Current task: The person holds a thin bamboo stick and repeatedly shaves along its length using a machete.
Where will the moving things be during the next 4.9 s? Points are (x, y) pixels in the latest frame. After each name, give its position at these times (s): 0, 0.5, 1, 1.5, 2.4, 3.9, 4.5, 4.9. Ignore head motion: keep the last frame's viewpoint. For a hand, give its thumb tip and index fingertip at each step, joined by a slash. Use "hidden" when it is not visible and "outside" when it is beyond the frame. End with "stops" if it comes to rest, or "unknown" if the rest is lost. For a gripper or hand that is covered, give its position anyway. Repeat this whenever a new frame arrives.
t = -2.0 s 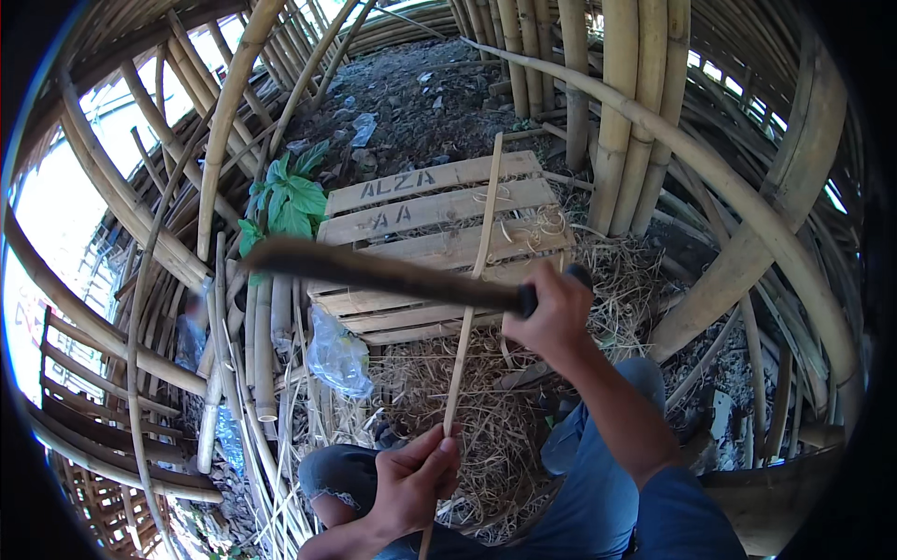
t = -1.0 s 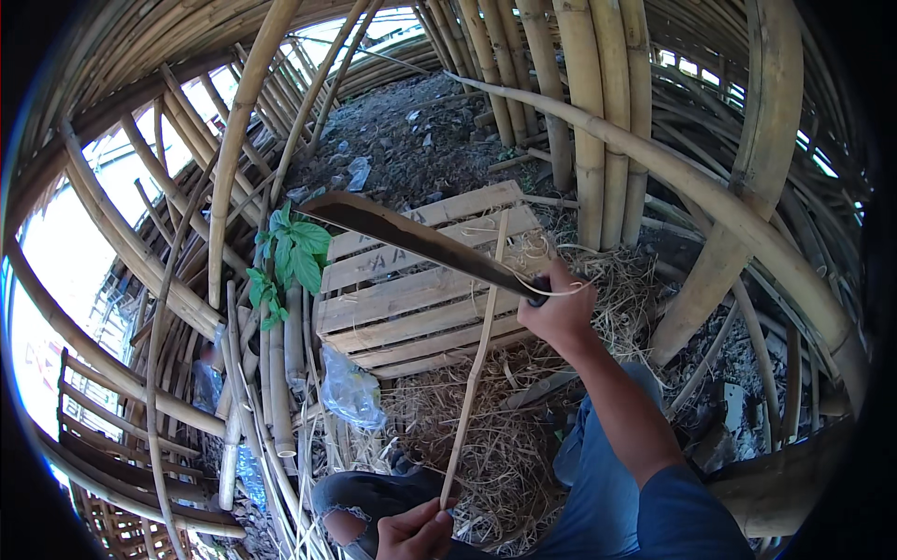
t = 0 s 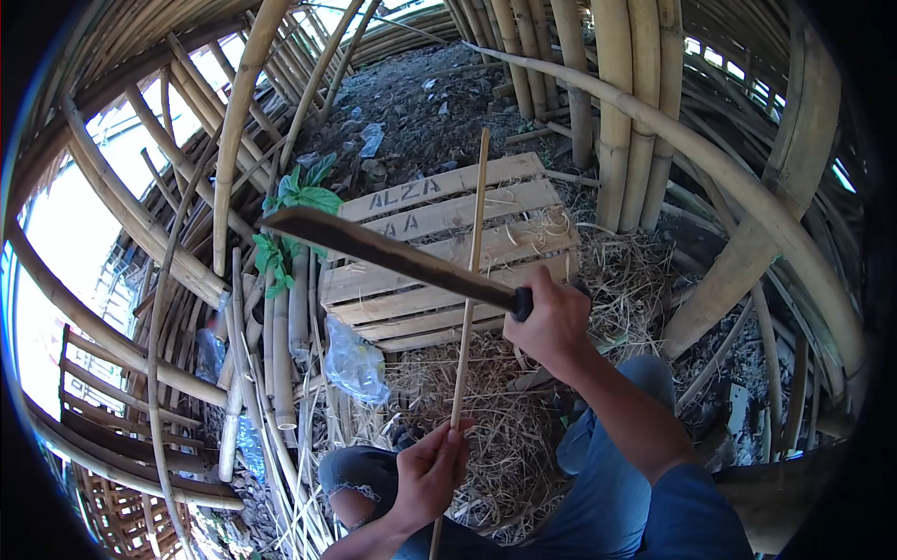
machete with black handle: (425, 267) (413, 314) (401, 331) (403, 311) (426, 277) (407, 327) (409, 323) (407, 361)
thin bamboo stick: (464, 347) (464, 359) (454, 359) (453, 362) (456, 367) (440, 372) (436, 376) (426, 376)
left hand: (454, 434)/(471, 421) (454, 444)/(466, 430) (452, 443)/(463, 430) (449, 441)/(465, 431) (447, 451)/(461, 443) (433, 450)/(453, 446) (431, 453)/(452, 451) (421, 453)/(442, 453)
right hand: (514, 314)/(527, 294) (502, 323)/(517, 304) (492, 333)/(506, 315) (491, 333)/(505, 314) (505, 319)/(517, 302) (491, 345)/(503, 326) stops

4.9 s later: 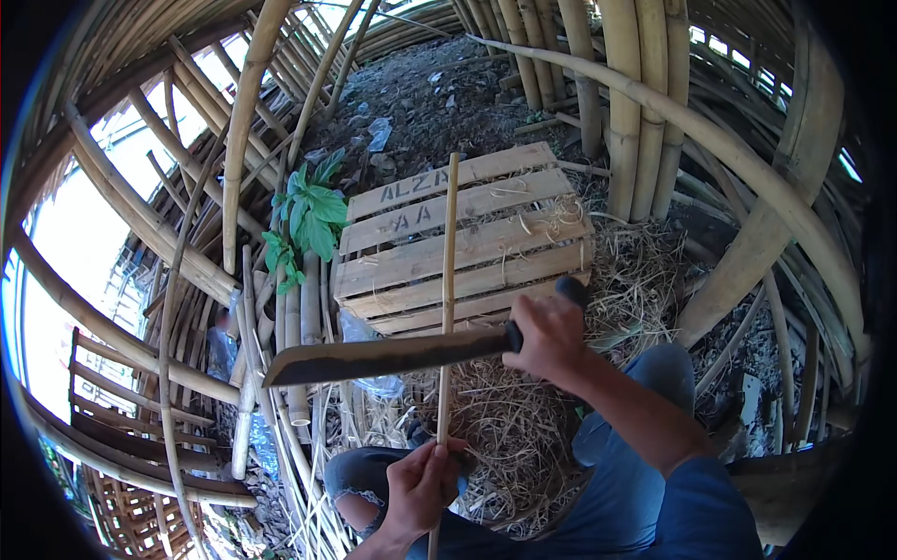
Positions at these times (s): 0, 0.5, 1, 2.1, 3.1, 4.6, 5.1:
machete with black handle: (425, 351) (437, 315) (438, 341) (532, 176) (415, 323) (512, 195) (417, 340)
thin bamboo stick: (444, 367) (444, 362) (455, 369) (453, 391) (476, 356) (478, 388) (458, 384)
left hand: (441, 445)/(461, 445) (439, 450)/(458, 450) (445, 473)/(465, 471) (428, 506)/(448, 510) (471, 362)/(491, 379) (468, 425)/(485, 449) (449, 399)/(474, 403)
right hand: (509, 331)/(522, 310) (518, 325)/(532, 302) (519, 323)/(534, 303) (566, 261)/(576, 258) (519, 306)/(523, 332) (591, 225)/(591, 230) (529, 307)/(530, 318)

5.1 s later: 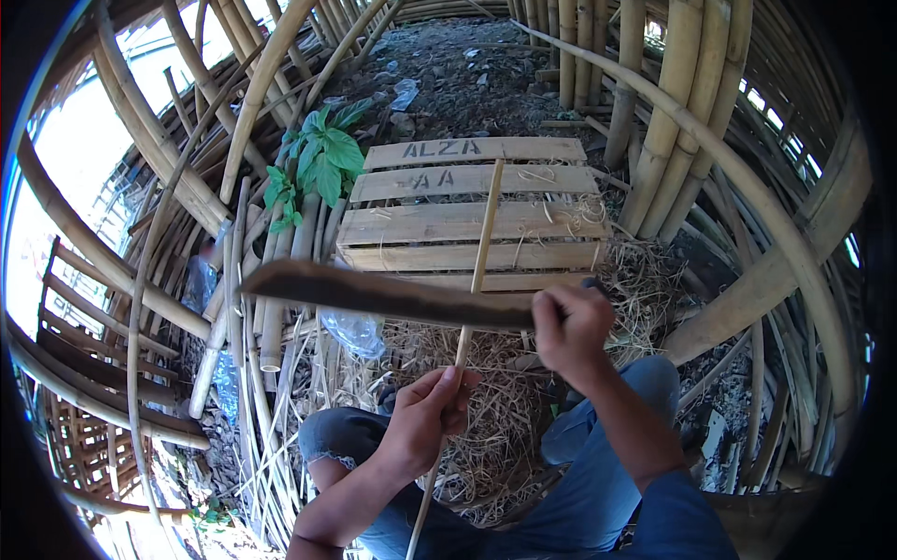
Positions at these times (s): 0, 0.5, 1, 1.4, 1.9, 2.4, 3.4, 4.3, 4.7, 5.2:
machete with black handle: (428, 302) (427, 332) (471, 260) (586, 155) (428, 345) (474, 255) (433, 348) (514, 218) (477, 234) (440, 354)
thin bamboo stick: (461, 356) (483, 353) (480, 354) (468, 356) (472, 361) (480, 361) (464, 366) (479, 366) (456, 361) (475, 363)
left hand: (449, 370)/(473, 379) (469, 380)/(491, 386) (459, 393)/(482, 400) (449, 409)/(472, 414) (457, 392)/(483, 403) (457, 403)/(481, 414) (453, 396)/(476, 404) (453, 419)/(476, 427) (438, 400)/(467, 406) (452, 405)/(477, 421)
right hand: (550, 290)/(545, 302) (535, 308)/(540, 318) (579, 263)/(580, 281) (644, 236)/(638, 245) (535, 323)/(536, 333) (586, 265)/(585, 278) (533, 325)/(536, 336) (614, 250)/(613, 265) (607, 274)/(597, 282) (547, 319)/(552, 330)

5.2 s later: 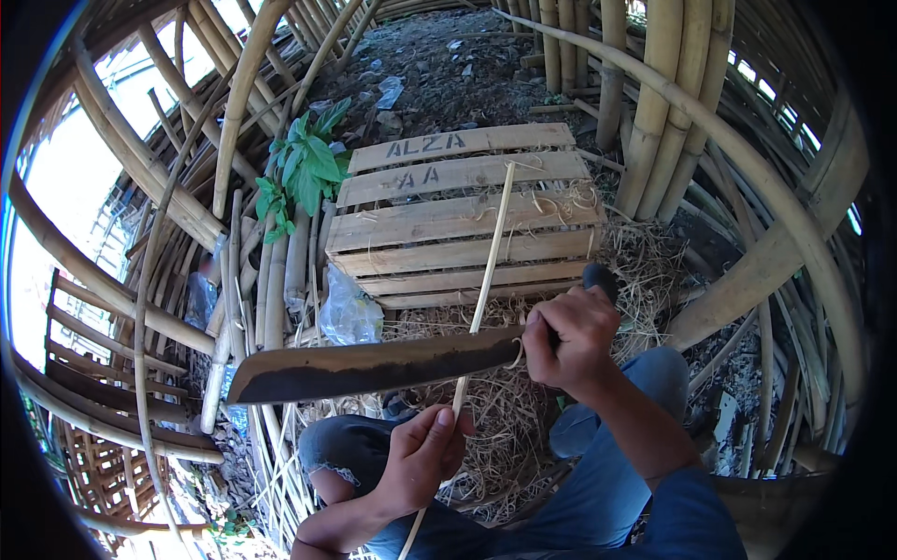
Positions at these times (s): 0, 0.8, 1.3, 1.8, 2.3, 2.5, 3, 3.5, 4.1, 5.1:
machete with black handle: (428, 360) (533, 160) (422, 347) (477, 268) (510, 224) (500, 232) (603, 131) (421, 381) (416, 401) (434, 358)
left hand: (444, 410)/(471, 426) (437, 416)/(467, 435) (453, 404)/(471, 436) (456, 414)/(472, 445) (452, 413)/(469, 445) (449, 417)/(464, 446) (436, 415)/(457, 444) (444, 399)/(463, 430) (443, 407)/(458, 440) (444, 416)/(460, 450)
right hand: (538, 317)/(544, 328) (636, 237)/(625, 244) (532, 319)/(537, 328) (600, 259)/(600, 268) (623, 232)/(624, 247) (616, 241)/(617, 255) (662, 225)/(654, 239) (525, 334)/(528, 341) (520, 345)/(529, 355) (550, 297)/(555, 308)

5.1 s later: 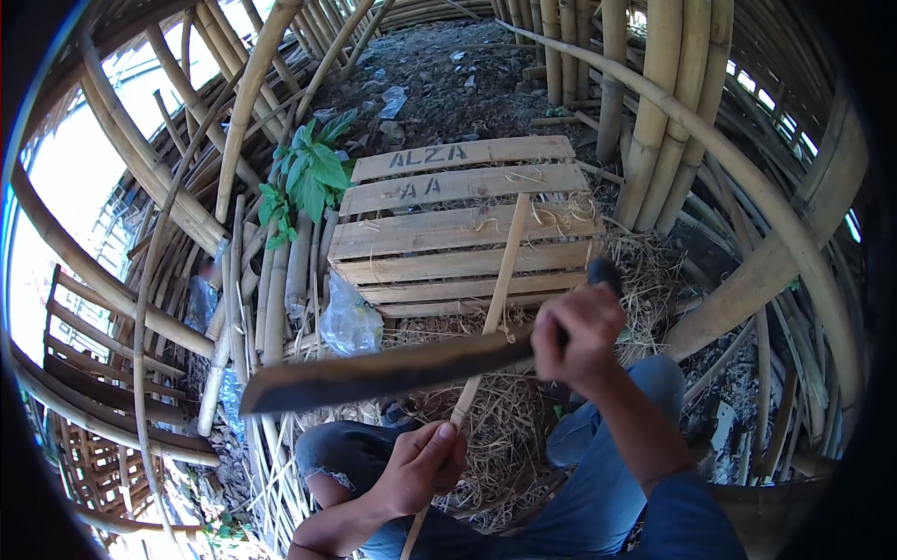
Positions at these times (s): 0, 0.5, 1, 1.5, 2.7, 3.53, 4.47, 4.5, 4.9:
machete with black handle: (435, 364) (451, 339) (496, 172) (430, 343) (445, 363) (427, 393) (446, 320) (455, 297) (461, 271)
left hand: (444, 421)/(459, 455) (448, 430)/(459, 465) (440, 408)/(460, 441) (439, 400)/(442, 450) (440, 418)/(439, 468) (443, 407)/(441, 458) (440, 415)/(436, 470) (440, 414)/(436, 470) (441, 424)/(432, 479)
right hand: (549, 305)/(554, 317) (570, 293)/(575, 305) (600, 272)/(587, 292) (537, 323)/(543, 334) (552, 307)/(554, 317) (523, 339)/(528, 348) (566, 301)/(569, 313) (580, 285)/(581, 298) (582, 268)/(583, 282)

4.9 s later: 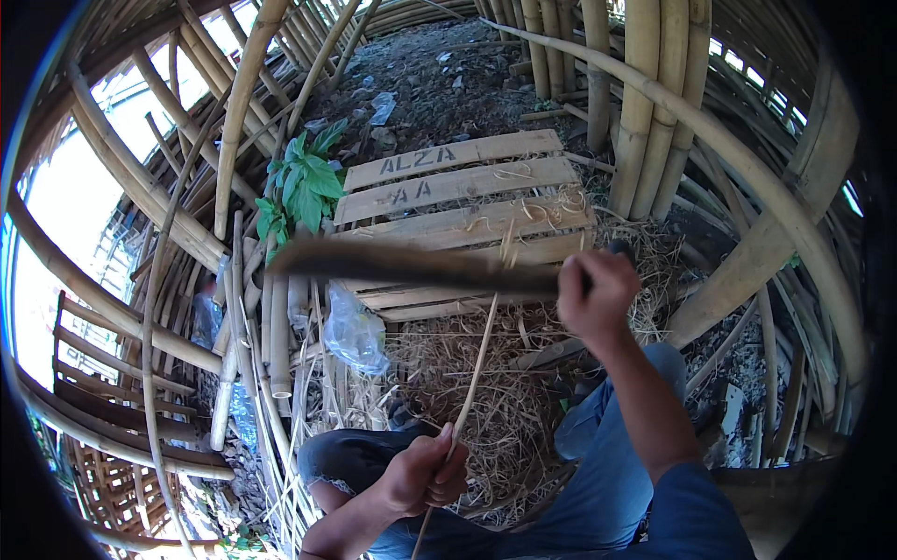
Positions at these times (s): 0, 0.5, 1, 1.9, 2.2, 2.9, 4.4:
machete with black handle: (451, 272) (523, 164) (417, 343) (420, 329) (410, 338) (419, 362) (559, 144)
thin bamboo stick: (474, 385) (451, 381) (441, 374) (447, 388) (441, 387) (451, 390) (458, 395)
left hand: (442, 423)/(435, 476) (430, 397)/(434, 450) (428, 380)/(451, 430) (434, 404)/(443, 452) (429, 405)/(442, 450) (436, 413)/(447, 456) (437, 413)/(463, 449)
right hand: (571, 261)/(574, 275) (584, 239)/(565, 277) (480, 370)/(502, 334) (488, 360)/(514, 325) (479, 374)/(506, 337) (490, 372)/(517, 333) (589, 237)/(588, 255)

